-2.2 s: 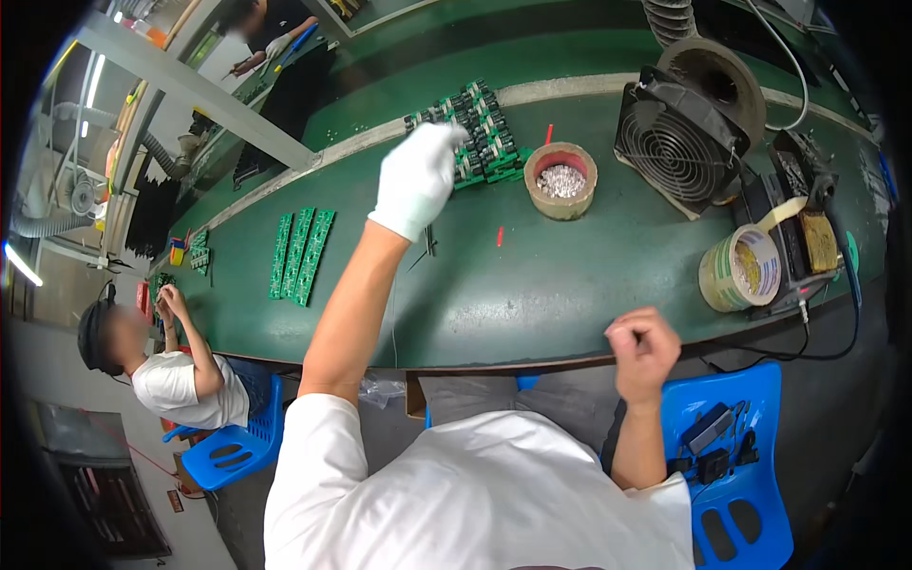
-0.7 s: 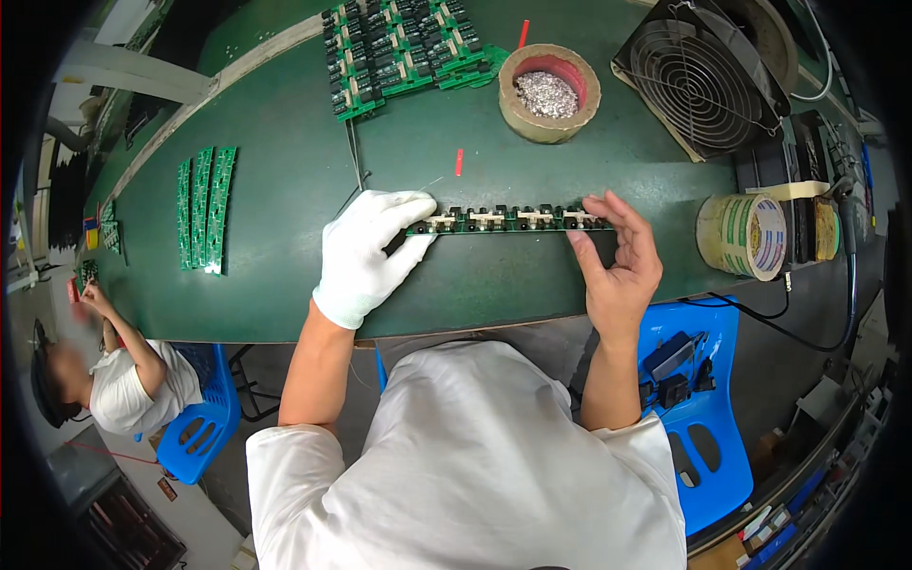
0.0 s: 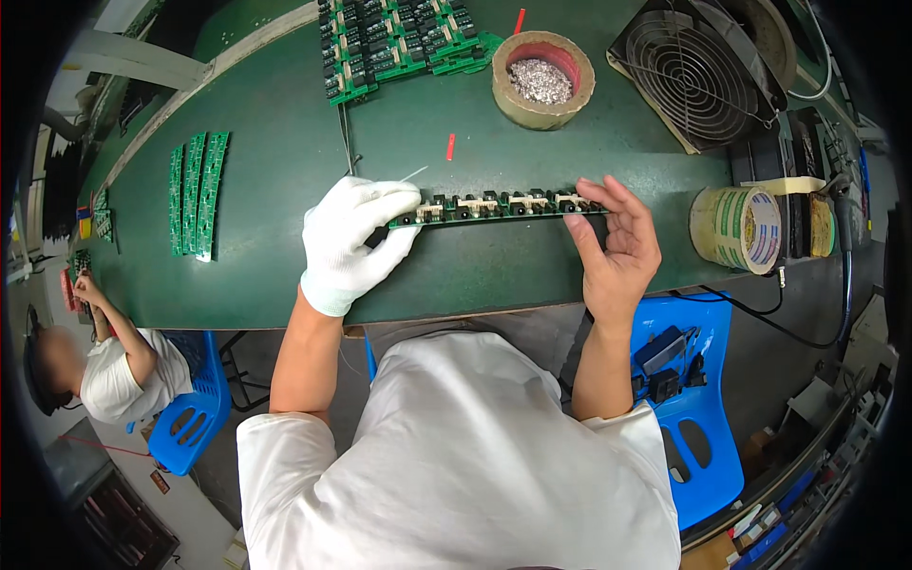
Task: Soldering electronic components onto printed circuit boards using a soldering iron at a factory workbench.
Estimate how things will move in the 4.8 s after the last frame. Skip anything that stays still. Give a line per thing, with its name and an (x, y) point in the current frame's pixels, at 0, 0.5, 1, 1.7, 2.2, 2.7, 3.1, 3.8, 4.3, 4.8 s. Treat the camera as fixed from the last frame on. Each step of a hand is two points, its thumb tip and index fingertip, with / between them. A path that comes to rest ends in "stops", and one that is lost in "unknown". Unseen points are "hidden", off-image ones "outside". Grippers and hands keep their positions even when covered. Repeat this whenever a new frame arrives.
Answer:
long green circuit board strip: (494, 208) (487, 200) (484, 197) (481, 194) (475, 195) (482, 193) (480, 193) (574, 241) (518, 208) (517, 209)
thin silver solder wire: (412, 175) (392, 156) (386, 153) (386, 169) (396, 176) (402, 174) (392, 168) (405, 180) (415, 189) (411, 191)
left hand: (405, 225)/(414, 200) (398, 210)/(400, 179) (396, 206)/(395, 175) (394, 217)/(393, 191) (402, 223)/(399, 198) (406, 221)/(405, 199) (402, 220)/(402, 194) (435, 232)/(419, 193) (438, 239)/(432, 214) (438, 241)/(426, 219)
right hand: (567, 228)/(603, 182) (560, 229)/(620, 189) (559, 224)/(617, 185) (563, 199)/(596, 157) (563, 195)/(591, 152) (566, 195)/(595, 152) (566, 201)/(602, 158) (573, 270)/(603, 223) (571, 214)/(561, 164) unknown

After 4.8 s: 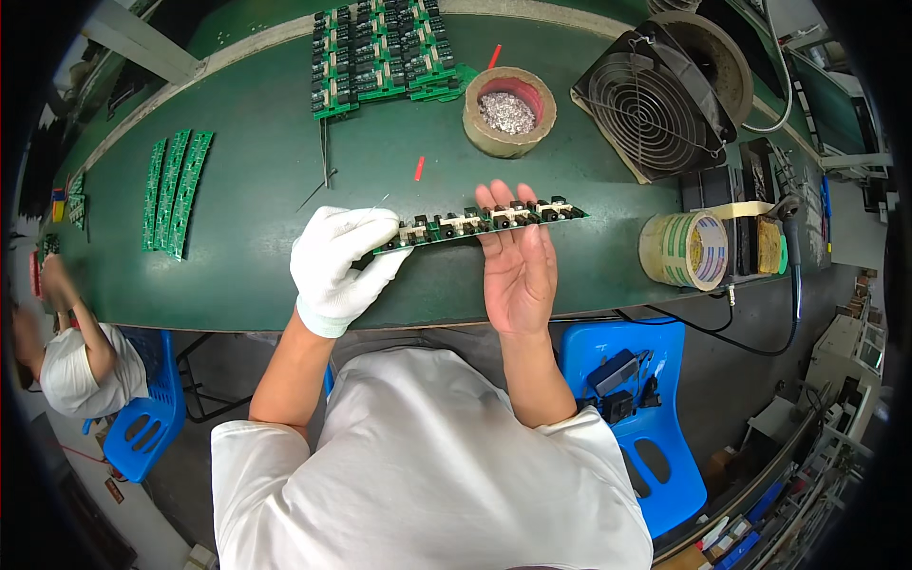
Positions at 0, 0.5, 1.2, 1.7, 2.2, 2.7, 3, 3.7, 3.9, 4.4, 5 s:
long green circuit board strip: (477, 224) (475, 224) (471, 223) (475, 218) (480, 223) (478, 229) (484, 224) (494, 222) (493, 222) (494, 226) (528, 200)
thin silver solder wire: (382, 201) (377, 201) (394, 207) (389, 182) (394, 189) (417, 208) (402, 192) (401, 179) (400, 177) (405, 180) (125, 437)
left hand: (402, 250)/(394, 227) (402, 252)/(394, 229) (406, 254)/(399, 228) (405, 238)/(400, 208) (404, 240)/(403, 210) (414, 255)/(416, 233) (407, 244)/(411, 217) (412, 236)/(412, 205) stops

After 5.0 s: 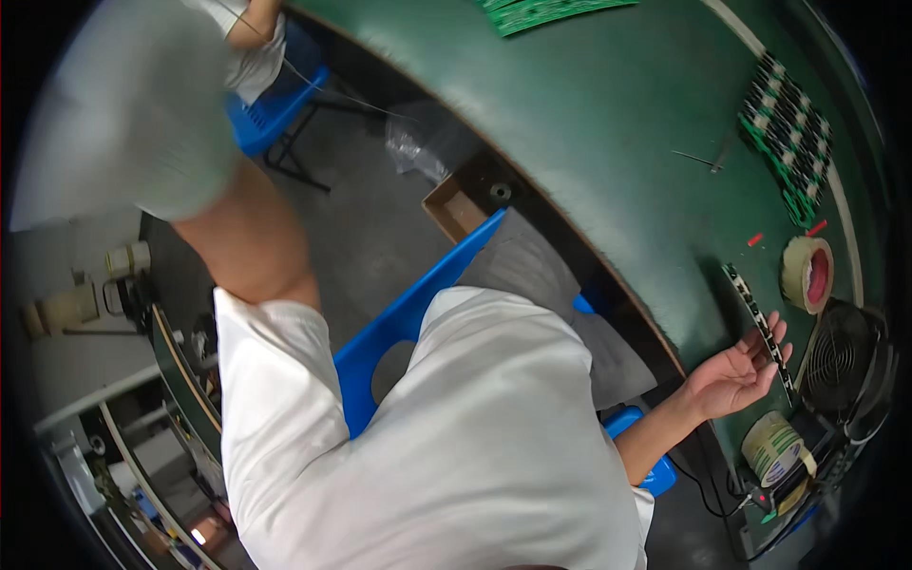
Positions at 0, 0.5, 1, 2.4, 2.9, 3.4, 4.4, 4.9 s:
long green circuit board strip: (758, 325) (769, 327) (742, 314) (773, 316) stops
blue-handled soldering iron: (812, 501) (812, 501) (812, 501) (812, 501) (812, 501) (812, 501) (761, 441) (807, 371)
thin silver solder wire: (306, 81) (588, 127) (684, 172) (827, 240) (725, 275) (795, 227) (802, 267) (800, 270)
right hand: (771, 369)/(786, 341) (776, 373)/(790, 350) (749, 352)/(776, 330) (718, 348)/(749, 347) (723, 376)/(754, 371) (755, 539)/(764, 531) (739, 439)/(752, 451) (769, 361)/(783, 365)

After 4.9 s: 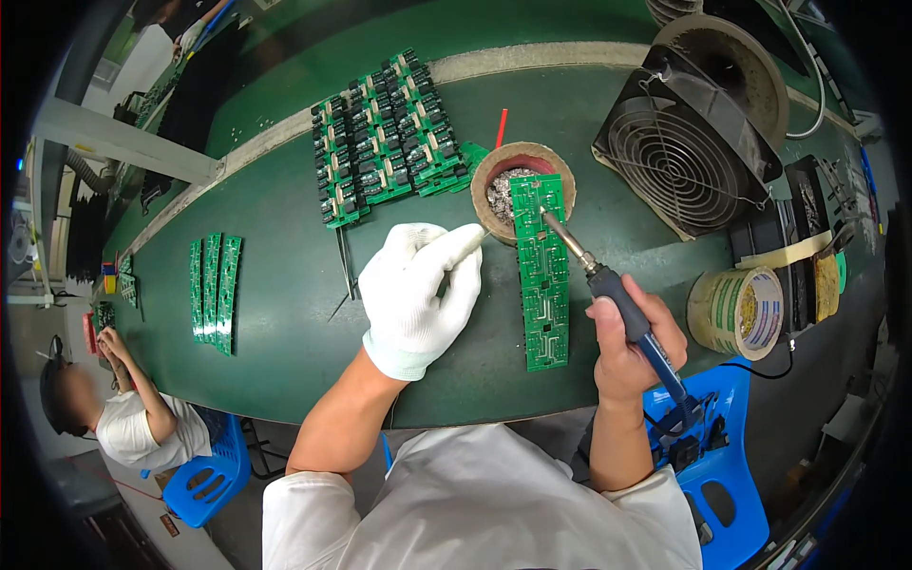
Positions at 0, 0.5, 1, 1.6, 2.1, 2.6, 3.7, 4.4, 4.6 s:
blue-handled soldering iron: (613, 292) (610, 294) (603, 298) (691, 344) (736, 390) (600, 354) (585, 357) (662, 388) (757, 415)
thin silver solder wire: (492, 228) (499, 228) (505, 224) (480, 229) (487, 245) (516, 267) (523, 266) (508, 260) (508, 258)
left hand: (461, 251)/(476, 232) (465, 253)/(479, 231) (472, 250)/(485, 227) (459, 255)/(464, 230) (456, 270)/(468, 248) (477, 286)/(494, 270) (481, 285)/(502, 271) (478, 279)/(491, 260) (475, 279)/(488, 259)
right hand: (601, 302)/(624, 276) (589, 305)/(614, 279) (585, 306)/(611, 285) (673, 362)/(704, 340) (720, 396)/(747, 386) (589, 356)/(617, 325) (574, 355)/(600, 334) (643, 390)/(669, 376) (735, 417)/(756, 407)

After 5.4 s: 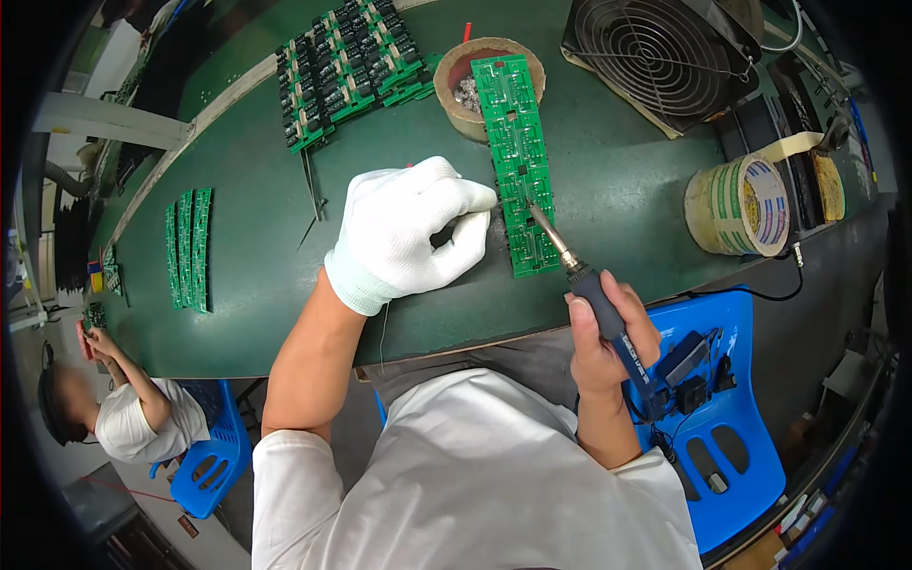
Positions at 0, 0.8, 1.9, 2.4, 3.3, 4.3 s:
blue-handled soldering iron: (590, 289) hidden (609, 329) (590, 330) (599, 344) hidden
thin silver solder wire: (507, 201) (511, 204) (517, 240) (523, 249) hidden (536, 257)
left hand: (462, 211)/(483, 203) (465, 208)/(484, 203) (476, 240)/(491, 241) (486, 250)/(499, 249) unknown

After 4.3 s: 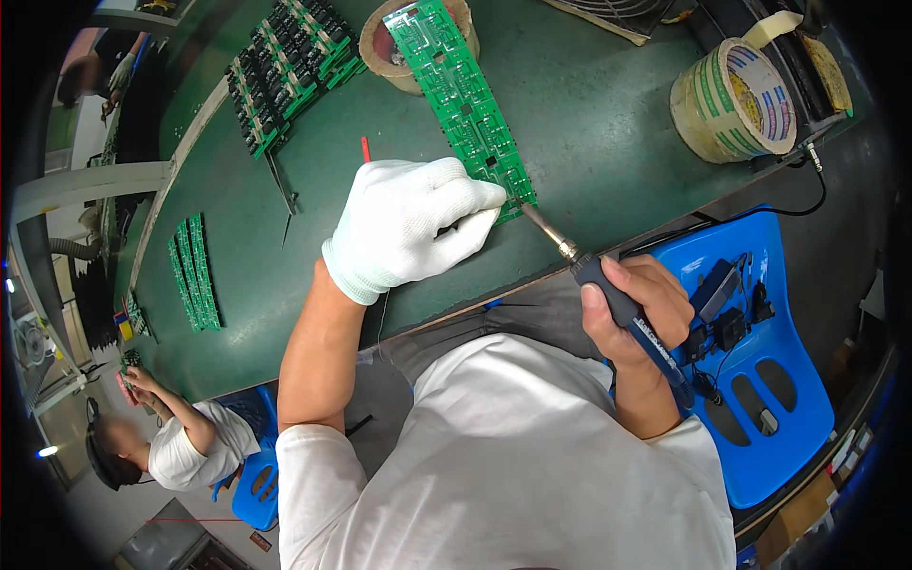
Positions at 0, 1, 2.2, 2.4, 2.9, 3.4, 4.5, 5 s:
blue-handled soldering iron: hidden (785, 237) (653, 193) (662, 188) (622, 162) (649, 175) (758, 245) (597, 234)
thin silver solder wire: (513, 199) hidden (596, 237) (602, 227) hidden hidden (419, 158) (436, 173)

